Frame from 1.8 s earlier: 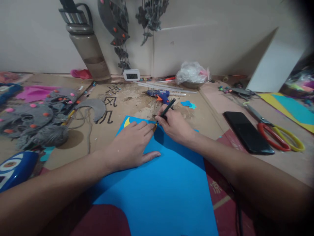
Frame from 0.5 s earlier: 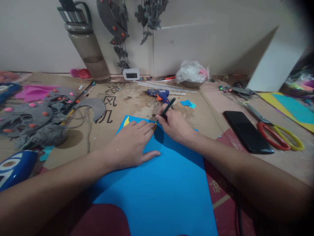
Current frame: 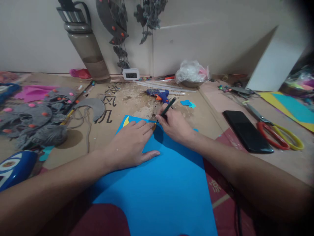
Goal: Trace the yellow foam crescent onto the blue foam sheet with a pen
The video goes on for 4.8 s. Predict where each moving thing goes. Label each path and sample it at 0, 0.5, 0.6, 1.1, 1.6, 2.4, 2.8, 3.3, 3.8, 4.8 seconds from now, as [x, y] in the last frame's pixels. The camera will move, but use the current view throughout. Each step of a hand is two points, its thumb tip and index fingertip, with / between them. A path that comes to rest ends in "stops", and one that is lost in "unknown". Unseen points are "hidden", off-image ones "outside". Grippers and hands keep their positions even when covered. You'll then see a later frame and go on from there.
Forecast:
left hand: [160, 153]/[156, 128] [160, 153]/[156, 129] [160, 153]/[156, 129] [160, 153]/[156, 129] [160, 153]/[156, 128] [159, 153]/[155, 131] [160, 153]/[154, 130] [158, 152]/[154, 131] [148, 143]/[154, 132] [145, 132]/[153, 135]

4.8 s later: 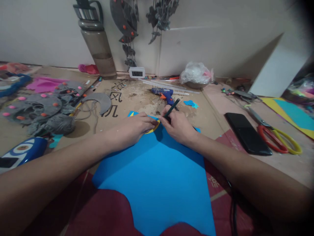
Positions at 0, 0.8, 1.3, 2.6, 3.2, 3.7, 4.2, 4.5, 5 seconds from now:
dark green pen: [171, 109] [169, 111] [168, 113] [159, 118] [154, 119] [152, 121] [163, 114] [182, 110] [184, 112]
left hand: [149, 128]/[157, 131] [147, 128]/[156, 131] [148, 128]/[155, 132] [144, 129]/[148, 134] [140, 127]/[143, 133] [145, 123]/[140, 131] unknown
right hand: [160, 118]/[161, 118] [158, 120]/[159, 122] [156, 122]/[157, 125] [148, 128]/[149, 131] [144, 129]/[144, 132] [144, 130]/[141, 132] [147, 122]/[150, 126] [166, 107]/[168, 112] [167, 110]/[165, 111]

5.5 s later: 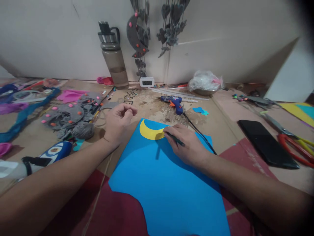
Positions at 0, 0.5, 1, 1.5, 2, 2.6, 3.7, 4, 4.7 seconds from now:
dark green pen: [175, 138] [173, 141] [173, 141] [182, 138] [191, 124] [210, 117] [187, 119] [179, 115] [190, 121]
yellow foam crescent: [150, 134] [153, 135] [153, 138] [153, 153] [152, 155] [158, 160] [151, 164] stops
left hand: [132, 111]/[137, 112] [148, 140]/[148, 140] [148, 142]/[146, 145] [148, 155]/[139, 159] [143, 139]/[132, 150] [154, 165]/[154, 162] [153, 137]/[149, 129] [147, 130]/[147, 132] [150, 136]/[146, 130]
right hand: [166, 135]/[162, 136] [167, 138]/[161, 137] [166, 138]/[164, 141] [168, 136]/[166, 141] [174, 123]/[173, 122] [196, 111]/[192, 115] [169, 124]/[170, 123] [166, 121]/[165, 122] [170, 123]/[170, 126]

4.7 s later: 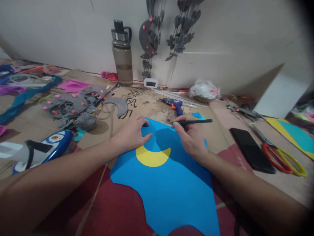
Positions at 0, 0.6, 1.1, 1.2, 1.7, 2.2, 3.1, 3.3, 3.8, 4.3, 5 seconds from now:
dark green pen: [191, 122] [193, 119] [202, 121] [201, 121] [192, 125] [172, 135] [173, 137] [173, 136] [176, 137] [166, 118] [158, 124]
yellow foam crescent: [152, 159] [152, 159] [162, 155] [161, 149] [156, 140] [154, 132] [151, 131] [150, 131] [151, 132] [153, 132] [154, 134]
left hand: [151, 134]/[148, 127] [154, 130]/[154, 131] [161, 164]/[161, 156] [160, 156]/[160, 151] [155, 137]/[149, 137] [153, 135]/[152, 135] [141, 114]/[143, 119] [140, 112]/[141, 116] [144, 119]/[145, 120] [144, 121]/[147, 121] [156, 136]/[160, 127]
right hand: [173, 123]/[173, 125] [178, 118]/[178, 118] [186, 116]/[185, 116] [186, 116]/[185, 116] [177, 121]/[174, 120] [162, 133]/[157, 133] [162, 134]/[157, 133] [162, 133]/[158, 132] [165, 132]/[159, 129] [162, 128]/[169, 135] [163, 127]/[163, 129]

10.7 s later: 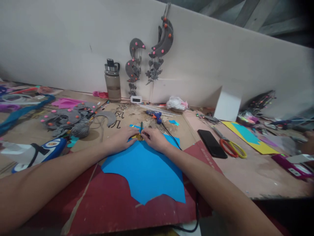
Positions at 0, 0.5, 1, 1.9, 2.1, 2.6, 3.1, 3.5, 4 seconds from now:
right hand: [141, 135]/[140, 137] [142, 135]/[141, 136] [142, 135]/[141, 137] [143, 134]/[142, 137] [144, 135]/[142, 137] [136, 144]/[135, 142] [135, 157]/[136, 145] [143, 151]/[140, 147] [141, 160]/[140, 159]

